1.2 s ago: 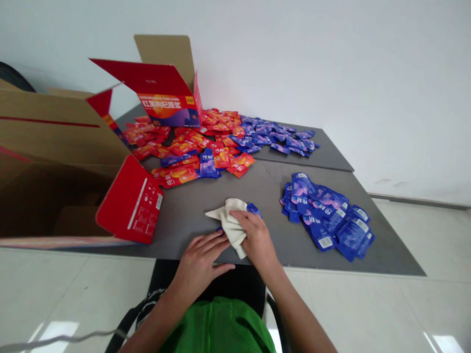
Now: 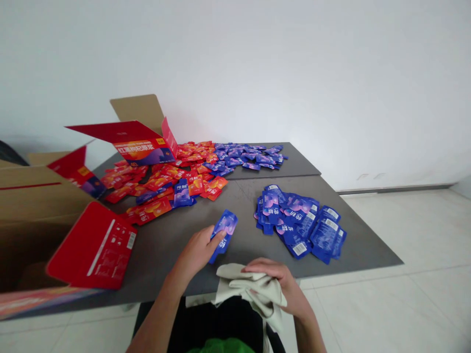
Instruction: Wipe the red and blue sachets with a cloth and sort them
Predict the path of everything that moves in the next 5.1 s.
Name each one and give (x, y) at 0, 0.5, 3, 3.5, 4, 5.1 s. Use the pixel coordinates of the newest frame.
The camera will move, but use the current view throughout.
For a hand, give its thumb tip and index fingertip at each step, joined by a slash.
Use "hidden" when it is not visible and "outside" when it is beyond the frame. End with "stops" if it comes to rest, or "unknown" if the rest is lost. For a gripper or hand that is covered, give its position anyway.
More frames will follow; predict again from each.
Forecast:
off-white cloth: (252, 291) (263, 311) hidden hidden (244, 289) (220, 263)
blue sachet: (223, 233) (290, 190) (270, 202) stops
blue sachet: (182, 193) (182, 193) (181, 190) (183, 189) (199, 223) (208, 264)
left hand: (225, 230)/(220, 242) (293, 188)/(289, 199) (188, 192)/(177, 189) (189, 195)/(181, 192) (191, 212)/(195, 225) (209, 298)/(215, 282)
right hand: (251, 292)/(242, 274) (267, 318)/(250, 300) unknown

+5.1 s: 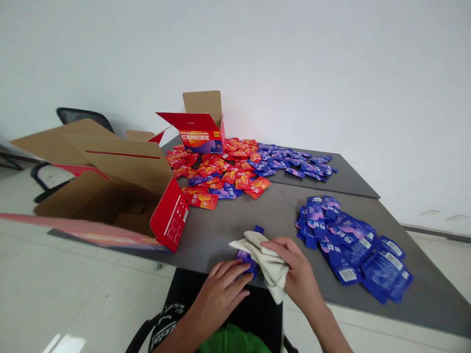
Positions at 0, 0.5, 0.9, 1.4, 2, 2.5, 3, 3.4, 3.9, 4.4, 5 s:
off-white cloth: (265, 261) (250, 251) (262, 230) (262, 230) (254, 239) (256, 230) (258, 229) (256, 225) (253, 235) (243, 259) (242, 264)
left hand: (247, 289)/(254, 276) (244, 283)/(251, 279) (245, 283)/(249, 277) (245, 283)/(249, 276) (244, 283)/(247, 278) (244, 281)/(248, 277) (244, 281)/(248, 275) (244, 281)/(248, 275) (244, 280)/(248, 276) (243, 281)/(245, 281) (243, 280)/(242, 284)
right hand: (269, 261)/(261, 248) (265, 252)/(249, 241) (268, 237)/(257, 225) (266, 235)/(256, 222) (261, 246)/(250, 233) (263, 238)/(250, 224) (263, 235)/(252, 222) (261, 233)/(251, 223) (259, 241)/(247, 229) (252, 261)/(238, 250) (250, 272)/(237, 259)

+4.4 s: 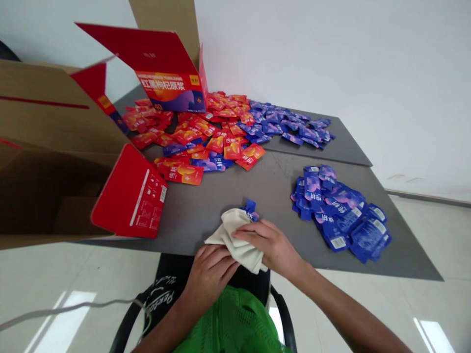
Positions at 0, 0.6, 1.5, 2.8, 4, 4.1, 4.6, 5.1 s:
off-white cloth: (237, 239) (237, 246) (297, 240) (250, 227) (262, 200) (264, 199) (266, 196) (266, 195)
left hand: (237, 260)/(239, 259) (237, 259)/(237, 262) (259, 218)/(249, 196) (243, 261)/(253, 256) stops
right hand: (247, 240)/(231, 231) (246, 252)/(230, 242) (297, 238)/(303, 225) (261, 228)/(247, 217) (267, 208)/(256, 196) (270, 207)/(258, 193) (270, 204)/(260, 190) (271, 203)/(260, 191)

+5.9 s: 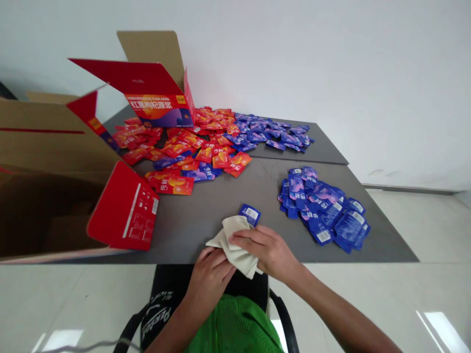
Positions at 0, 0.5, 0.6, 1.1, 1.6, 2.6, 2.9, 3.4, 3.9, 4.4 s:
off-white cloth: (235, 244) (238, 236) (234, 245) (236, 244) (246, 225) (288, 256) (294, 266) (305, 289) stops
blue sachet: (246, 224) (247, 223) (246, 224) (245, 223) (240, 230) (248, 224) (247, 223) (303, 191) (332, 202) (333, 205)
left hand: (238, 261)/(244, 261) (238, 261)/(243, 261) (237, 261)/(243, 262) (237, 260)/(242, 263) (238, 261)/(244, 259) (243, 232)/(238, 215) (245, 229)/(239, 227) (302, 184)/(293, 196) (337, 197)/(327, 205) (328, 205)/(320, 193)
right hand: (248, 244)/(232, 235) (251, 238)/(234, 227) (246, 244)/(230, 235) (248, 244)/(233, 234) (256, 230)/(243, 217) (287, 253)/(289, 238) (290, 261)/(289, 246) (306, 294)/(297, 269) (322, 306)/(301, 276) (322, 307)/(302, 276)

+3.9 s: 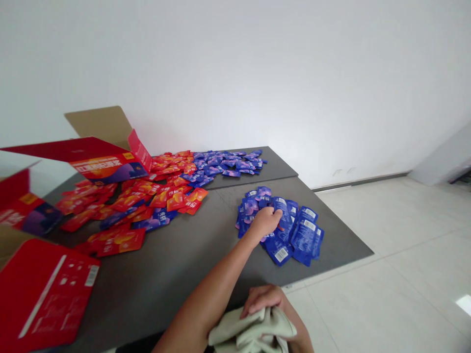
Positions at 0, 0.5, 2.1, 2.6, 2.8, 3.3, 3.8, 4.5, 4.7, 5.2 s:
off-white cloth: (252, 331) (254, 331) (243, 315) (243, 317) (244, 318) (244, 321) (251, 320) (253, 309) (243, 298) (191, 264)
blue sachet: (280, 217) (283, 218) (289, 225) stops
blue sachet: (151, 221) (151, 221) (155, 220) (155, 221) (153, 226) (150, 238) (188, 269) (188, 277) stops
red sachet: (122, 241) (122, 241) (122, 241) (122, 241) (118, 252) (115, 262) stops
left hand: (284, 210)/(279, 220) (279, 219)/(272, 209) (171, 224)/(167, 217) (177, 222)/(171, 213) (179, 227)/(174, 221) (175, 237)/(178, 238) (203, 292)/(209, 292) (183, 314)/(194, 308) (167, 320)/(183, 303) (177, 328)/(191, 313)
right hand: (266, 346)/(246, 314) (268, 348)/(249, 313) (270, 327)/(255, 302) unknown

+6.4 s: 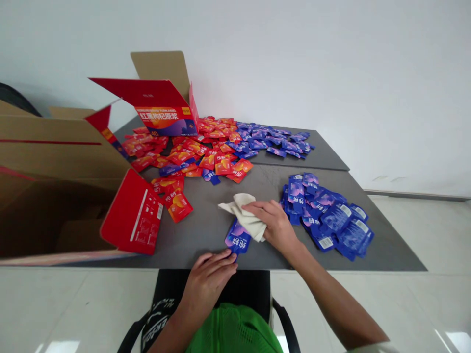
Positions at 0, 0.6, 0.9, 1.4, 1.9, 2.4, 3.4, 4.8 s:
off-white cloth: (247, 215) (237, 239) (252, 205) (250, 205) (250, 206) (250, 208) (244, 219) (290, 236)
left hand: (235, 269)/(240, 266) (233, 267)/(239, 268) (235, 267)/(240, 266) (235, 267)/(239, 266) (234, 267)/(240, 266) (234, 266)/(239, 266) (233, 267)/(240, 267) (244, 244)/(235, 222)
right hand: (252, 218)/(241, 207) (243, 240)/(230, 233) (255, 208)/(245, 200) (254, 209)/(244, 200) (254, 209)/(244, 201) (254, 214)/(243, 205) (250, 222)/(239, 213) (291, 236)/(298, 224)

